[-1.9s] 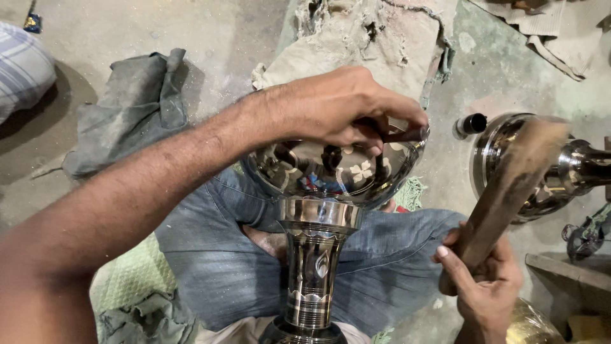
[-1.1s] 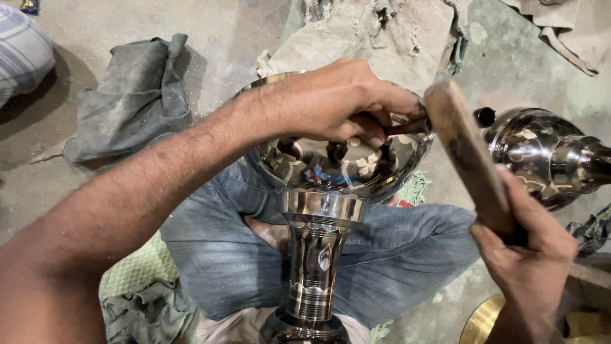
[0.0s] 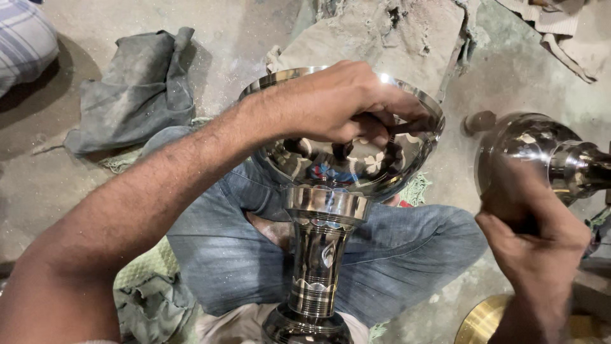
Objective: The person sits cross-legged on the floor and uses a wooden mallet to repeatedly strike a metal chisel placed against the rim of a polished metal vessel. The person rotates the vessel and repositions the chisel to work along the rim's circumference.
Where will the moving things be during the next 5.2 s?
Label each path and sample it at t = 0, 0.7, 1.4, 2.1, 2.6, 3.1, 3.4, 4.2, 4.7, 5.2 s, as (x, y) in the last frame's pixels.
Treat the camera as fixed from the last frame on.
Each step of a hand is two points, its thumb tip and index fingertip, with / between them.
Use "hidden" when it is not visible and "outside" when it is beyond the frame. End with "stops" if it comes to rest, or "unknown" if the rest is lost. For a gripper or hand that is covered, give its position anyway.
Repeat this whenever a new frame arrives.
wooden mallet stick: (506, 177) (510, 172) (525, 104) (448, 114) (541, 79) (509, 96) (486, 108) (511, 96) (417, 116) (390, 117)
metal chisel: (409, 127) (402, 123) (395, 120) (378, 119) (371, 116) (379, 122) (374, 122) (359, 126) (340, 141) (320, 160)
left hand: (384, 141)/(417, 115) (382, 137)/(414, 114) (371, 129)/(406, 100) (362, 130)/(390, 98) (372, 133)/(392, 86) (372, 133)/(399, 94) (367, 135)/(389, 99) (352, 145)/(358, 115) (351, 158)/(343, 135) (340, 162)/(333, 151)
right hand: (481, 210)/(515, 166) (482, 199)/(510, 169) (484, 198)/(511, 140) (481, 189)/(491, 140) (512, 169)/(522, 155) (531, 151)/(540, 135) (528, 167)/(538, 154) (519, 156)/(516, 115) (502, 140)/(499, 116) (495, 145)/(495, 120)

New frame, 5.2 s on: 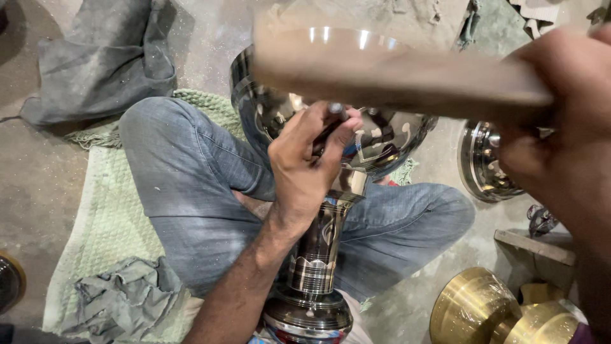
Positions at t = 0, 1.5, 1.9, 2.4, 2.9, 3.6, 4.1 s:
wooden mallet stick: (406, 78) (328, 147) (277, 195) (561, 93) (513, 131) (516, 125) (517, 104)
metal chisel: (329, 124) hidden (329, 139) (372, 73) (420, 96) (418, 99) (418, 91)
left hand: (349, 127)/(343, 114) (333, 144)/(331, 131) (357, 152)/(354, 136) (382, 91)/(391, 43) (399, 113)/(439, 77) (396, 115)/(438, 84) (393, 108)/(432, 72)
right hand: (509, 108)/(516, 80) (477, 176)/(440, 117) (463, 172)/(420, 137) (497, 188)/(544, 144) (469, 201)/(511, 162) (475, 180)/(516, 127) (485, 168)/(521, 126)

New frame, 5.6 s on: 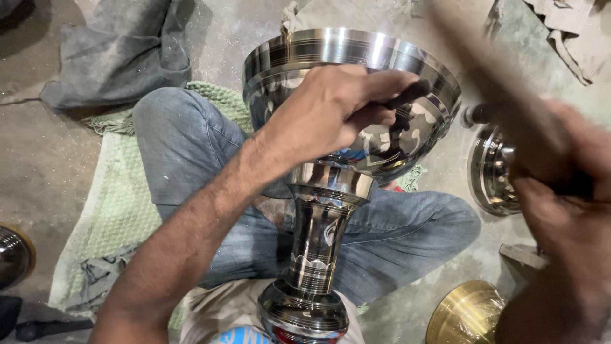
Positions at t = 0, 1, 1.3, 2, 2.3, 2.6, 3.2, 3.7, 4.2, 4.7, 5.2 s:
wooden mallet stick: (506, 96) (464, 105) (432, 115) (377, 118) (382, 146) (326, 162) (311, 199) (354, 189) (350, 165) (547, 113) (514, 84)
metal chisel: (405, 97) (383, 115) (367, 122) (333, 153) (324, 162) (327, 159) (334, 153) (339, 153) (355, 121) (374, 82) (382, 87)
left hand: (387, 117)/(408, 86) (370, 143)/(378, 113) (369, 137)/(369, 113) (358, 142)/(349, 136) (338, 155)/(330, 169) (347, 150)/(350, 132) (362, 162)/(361, 144) (360, 160)/(357, 148) (348, 137)/(341, 127) (379, 104)/(375, 62) (385, 105)/(382, 60)
right hand: (519, 173)/(542, 133) (505, 165)/(507, 117) (503, 146)/(495, 108) (497, 155)/(472, 94) (490, 153)/(443, 103) (488, 168)/(434, 124) (464, 211)/(422, 158) (457, 221)/(421, 167) (468, 198)/(448, 152) (494, 177)/(538, 138) (540, 146)/(571, 108)

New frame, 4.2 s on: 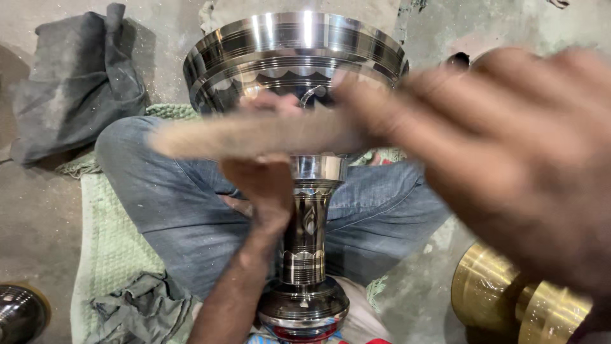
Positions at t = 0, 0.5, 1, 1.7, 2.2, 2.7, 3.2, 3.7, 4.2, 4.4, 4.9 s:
wooden mallet stick: (267, 134) (500, 21) outside (388, 13) outside (434, 16) (431, 71) (498, 97) (431, 126) (423, 138) (459, 106)
metal chisel: (289, 89) (293, 39) (297, 39) (304, 54) (313, 42) (337, 46) (364, 61) (373, 84) (370, 103) (369, 110) (368, 30)
left hand: (282, 108)/(275, 99) (306, 62)/(286, 14) (311, 61)/(283, 7) (317, 58)/(303, 36) (322, 55)/(310, 16) (327, 62)/(336, 36) (345, 80)/(370, 52) (348, 95)/(391, 66) (349, 107)/(383, 97) (342, 108)/(365, 106) (354, 58)/(392, 31)
right hand: (412, 138)/(371, 88) (461, 112)/(498, 54) (498, 60)/(521, 3) (483, 24)/outside (487, 41)/(503, 10) (474, 79)/(483, 54) (449, 113)/(464, 108) (414, 145)/(428, 140) (394, 155)/(406, 153) (399, 156)/(410, 156) (408, 151)/(430, 138)

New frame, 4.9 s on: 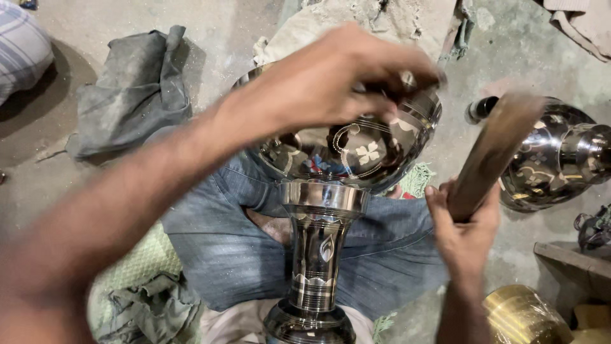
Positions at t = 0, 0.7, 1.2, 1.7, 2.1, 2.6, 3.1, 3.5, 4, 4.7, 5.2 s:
wooden mallet stick: (492, 158) (535, 77) (459, 68) (469, 78) (518, 60) (410, 65) (387, 66) (370, 53) (488, 62) (513, 205) (448, 199)
metal chisel: (412, 86) (360, 96) (346, 100) (357, 100) (355, 98) (354, 96) (355, 99) (356, 96) (353, 99) (439, 112) (434, 153)
polished engraved metal vessel: (327, 182) (327, 182) (327, 182) (327, 182) (327, 182) (327, 182) (327, 182) (327, 182) (327, 182) (350, 189) (364, 187)
left hand: (395, 109)/(436, 91) (349, 118)/(354, 73) (354, 116)/(343, 78) (356, 113)/(353, 78) (347, 115)/(351, 72) (357, 112)/(353, 75) (351, 108)/(356, 83) (346, 111)/(353, 74) (349, 112)/(353, 78) (423, 128)/(455, 92) (414, 154)/(449, 148)
right hand: (435, 195)/(458, 185) (530, 158)/(557, 89) (512, 138)/(526, 67) (498, 132)/(522, 71) (475, 97)/(496, 69) (494, 90)/(499, 76) (483, 91)/(482, 66) (474, 92)/(474, 75) (491, 101)/(488, 87) (451, 220)/(469, 214) (408, 236)/(426, 220)

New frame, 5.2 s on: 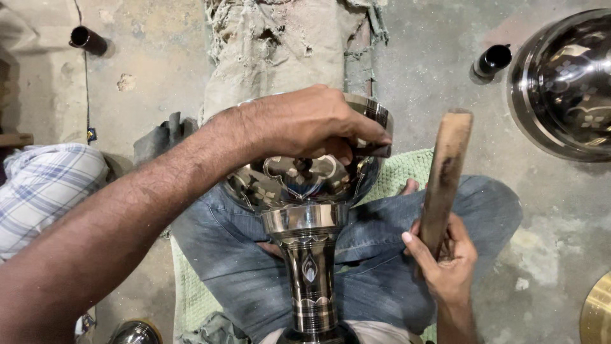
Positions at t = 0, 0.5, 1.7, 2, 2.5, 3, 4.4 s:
wooden mallet stick: (442, 186) (421, 189) (454, 144) (445, 131) (419, 125) (415, 96) (385, 96)
metal chisel: (372, 151) (369, 153) (358, 130) (345, 127) (336, 127) (318, 130) (302, 133)
left hand: (352, 158)/(386, 141) (348, 161)/(386, 142) (341, 147)/(360, 120) (336, 144)/(351, 111) (333, 145)/(335, 119) (320, 143)/(314, 128) (313, 143)/(298, 114)
right hand: (407, 236)/(425, 215) (408, 232)/(438, 196) (451, 208)/(468, 153) (457, 187)/(467, 123) (463, 173)/(456, 111) (451, 152)/(440, 91) (442, 146)/(430, 80)

